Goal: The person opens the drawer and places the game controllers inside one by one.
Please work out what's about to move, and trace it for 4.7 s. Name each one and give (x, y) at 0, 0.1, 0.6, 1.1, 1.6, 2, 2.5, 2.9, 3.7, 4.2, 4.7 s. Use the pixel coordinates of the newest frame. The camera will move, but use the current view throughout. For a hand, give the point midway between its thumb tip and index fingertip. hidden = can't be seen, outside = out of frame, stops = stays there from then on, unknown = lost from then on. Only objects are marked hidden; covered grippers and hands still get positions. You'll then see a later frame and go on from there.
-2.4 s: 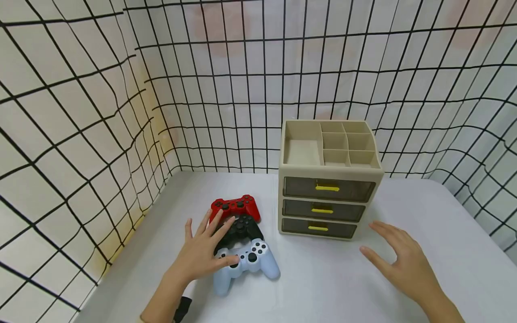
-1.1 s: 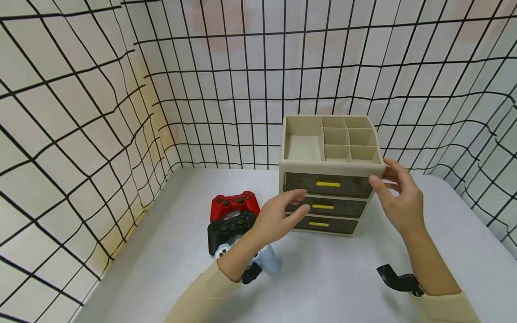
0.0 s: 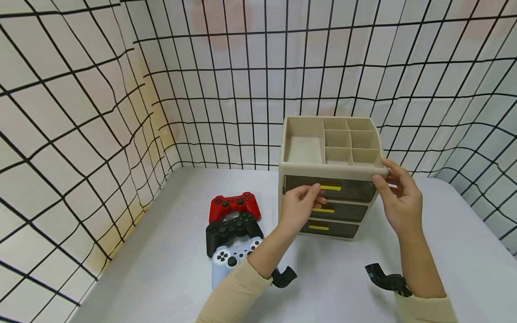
translucent gray drawer with yellow handle: (330, 188) (330, 189) (330, 189) (331, 192) (331, 196) (332, 202) (333, 207) (335, 212) (336, 216) stops
left hand: (326, 188) (326, 188) (328, 187) (328, 192) (328, 199) (329, 209) (329, 218) (332, 225) (333, 238) (333, 240) (316, 256)

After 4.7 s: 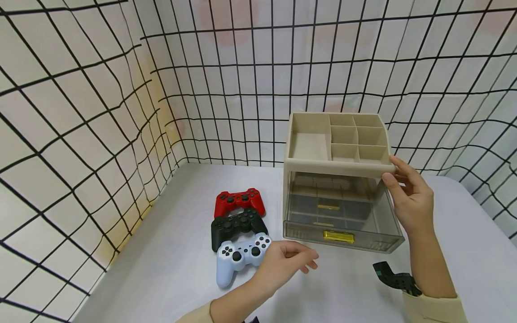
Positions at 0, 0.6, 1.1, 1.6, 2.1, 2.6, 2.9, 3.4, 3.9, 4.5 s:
red game controller: (239, 200) (239, 200) (239, 200) (239, 200) (239, 200) (239, 200) (238, 200) (235, 200) (232, 197) (224, 191)
left hand: (320, 254) (260, 224) (230, 200) (223, 195) (224, 195) (226, 196) (227, 194) (225, 192) (221, 188) (211, 184)

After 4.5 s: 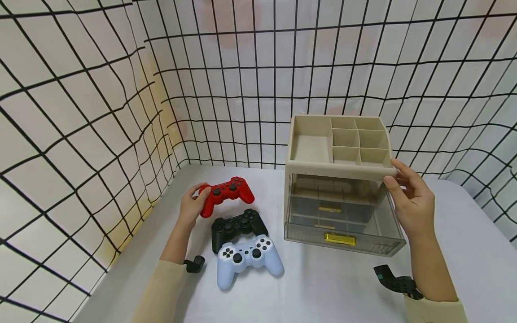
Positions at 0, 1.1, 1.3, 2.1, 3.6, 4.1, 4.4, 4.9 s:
red game controller: (225, 192) (234, 183) (240, 182) (286, 184) (348, 206) (350, 208) (348, 208) (343, 209)
left hand: (212, 186) (217, 173) (221, 172) (262, 169) (333, 187) (334, 195) (332, 197) (324, 205)

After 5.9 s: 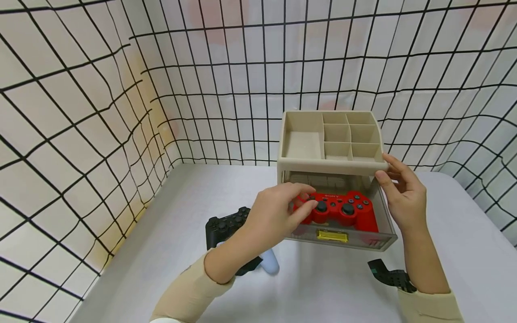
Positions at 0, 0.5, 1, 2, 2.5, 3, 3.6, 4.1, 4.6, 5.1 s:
translucent gray drawer with yellow handle: (334, 226) (334, 226) (334, 226) (333, 222) (333, 215) (332, 207) (332, 199) (332, 194) (331, 189) (331, 187)
left hand: (318, 198) (312, 242) (322, 242) (333, 235) (332, 226) (331, 214) (331, 203) (330, 197) (329, 189) (330, 186)

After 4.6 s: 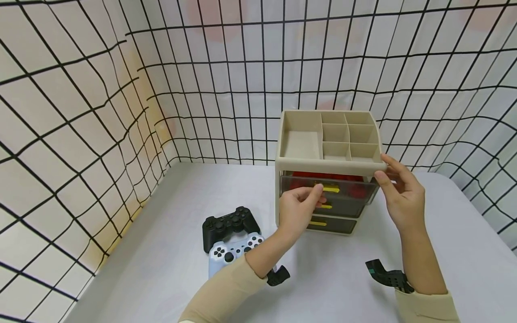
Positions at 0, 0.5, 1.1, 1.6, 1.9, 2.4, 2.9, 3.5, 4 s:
translucent gray drawer with yellow handle: (325, 208) (325, 208) (325, 208) (325, 208) (325, 208) (325, 208) (322, 206) (323, 213) (323, 220)
left hand: (327, 190) (328, 187) (327, 184) (327, 184) (323, 189) (317, 208) (318, 206) (318, 217) (318, 228)

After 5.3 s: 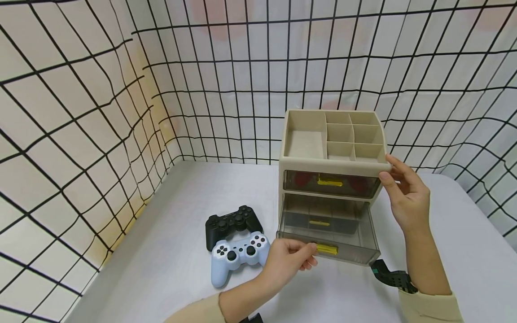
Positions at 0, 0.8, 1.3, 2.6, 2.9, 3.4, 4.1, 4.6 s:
black game controller: (232, 222) (232, 222) (232, 222) (232, 222) (232, 222) (231, 223) (228, 222) (222, 215)
left hand: (321, 250) (321, 258) (306, 266) (211, 225) (213, 221) (218, 219) (217, 214) (208, 210)

